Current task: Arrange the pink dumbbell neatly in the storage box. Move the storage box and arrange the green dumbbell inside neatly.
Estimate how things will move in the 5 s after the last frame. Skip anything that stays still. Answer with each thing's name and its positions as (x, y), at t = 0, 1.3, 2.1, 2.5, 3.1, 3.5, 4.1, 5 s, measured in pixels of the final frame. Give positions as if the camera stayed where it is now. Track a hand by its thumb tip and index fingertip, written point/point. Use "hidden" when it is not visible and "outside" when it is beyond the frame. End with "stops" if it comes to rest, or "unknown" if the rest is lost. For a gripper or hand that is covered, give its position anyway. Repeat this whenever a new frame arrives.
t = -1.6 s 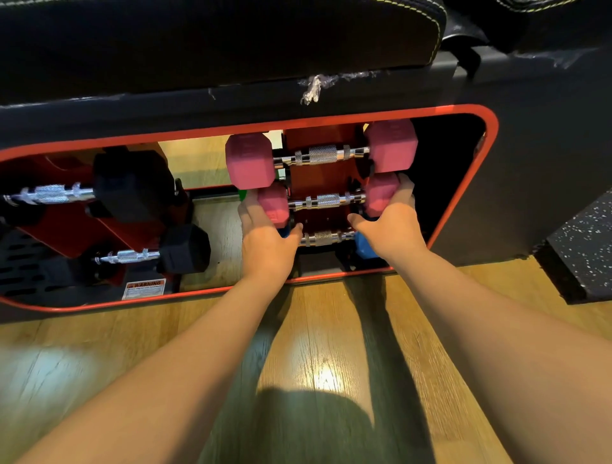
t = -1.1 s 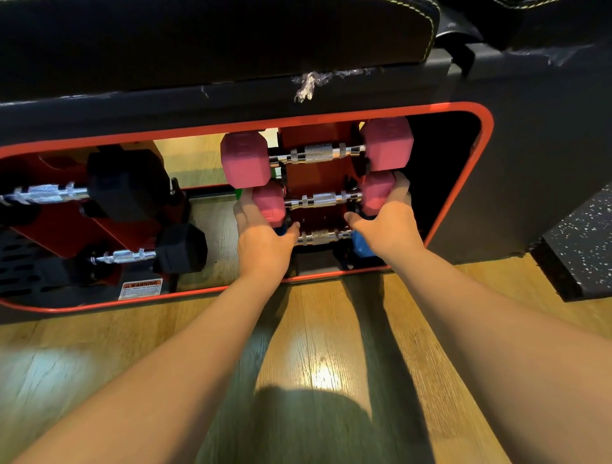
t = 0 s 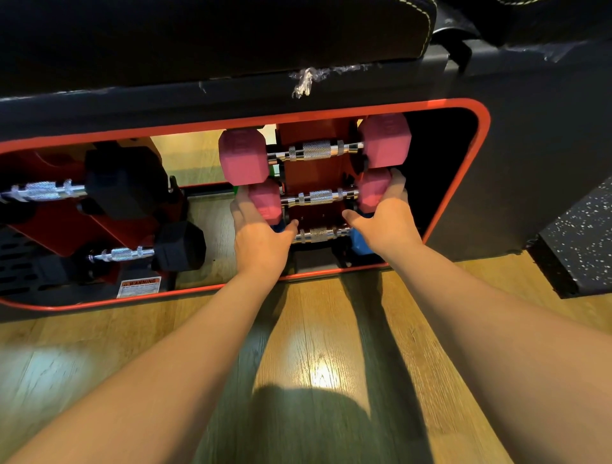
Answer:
left hand: (293, 219)/(243, 189) (292, 217)/(244, 197) (294, 214)/(251, 216) (293, 215)/(254, 224) (296, 221)/(242, 220) outside unknown
right hand: (345, 208)/(379, 195) (345, 210)/(380, 195) (345, 208)/(394, 174) (343, 211)/(378, 191) (339, 230)/(386, 195) (218, 77)/(327, 12) unknown

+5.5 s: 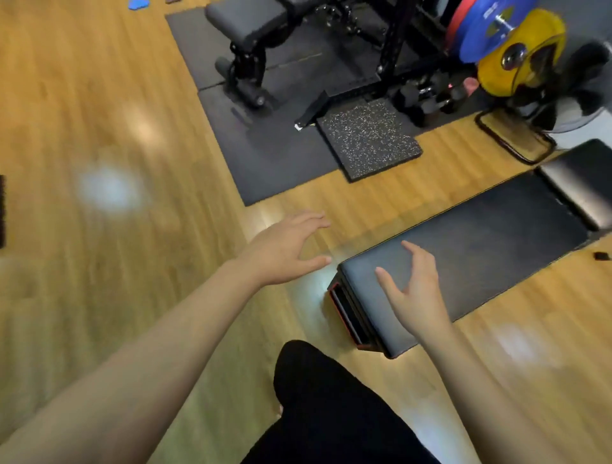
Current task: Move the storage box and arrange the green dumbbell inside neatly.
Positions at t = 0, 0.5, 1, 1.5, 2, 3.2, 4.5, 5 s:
large green dumbbell: hidden (471, 220) (471, 220) (471, 220) (471, 220) (471, 220) (495, 228) (496, 226)
left hand: (329, 257)/(329, 220) (328, 122)/(341, 101) (363, 50)/(388, 48) (448, 56)/(474, 62) (518, 58)/(538, 66) (529, 147)/(536, 154) unknown
right hand: (380, 268)/(404, 242) (359, 153)/(387, 143) (375, 96)/(404, 102) (436, 103)/(455, 122) (494, 84)/(512, 100) (507, 151)/(506, 160) (485, 211)/(470, 225) unknown

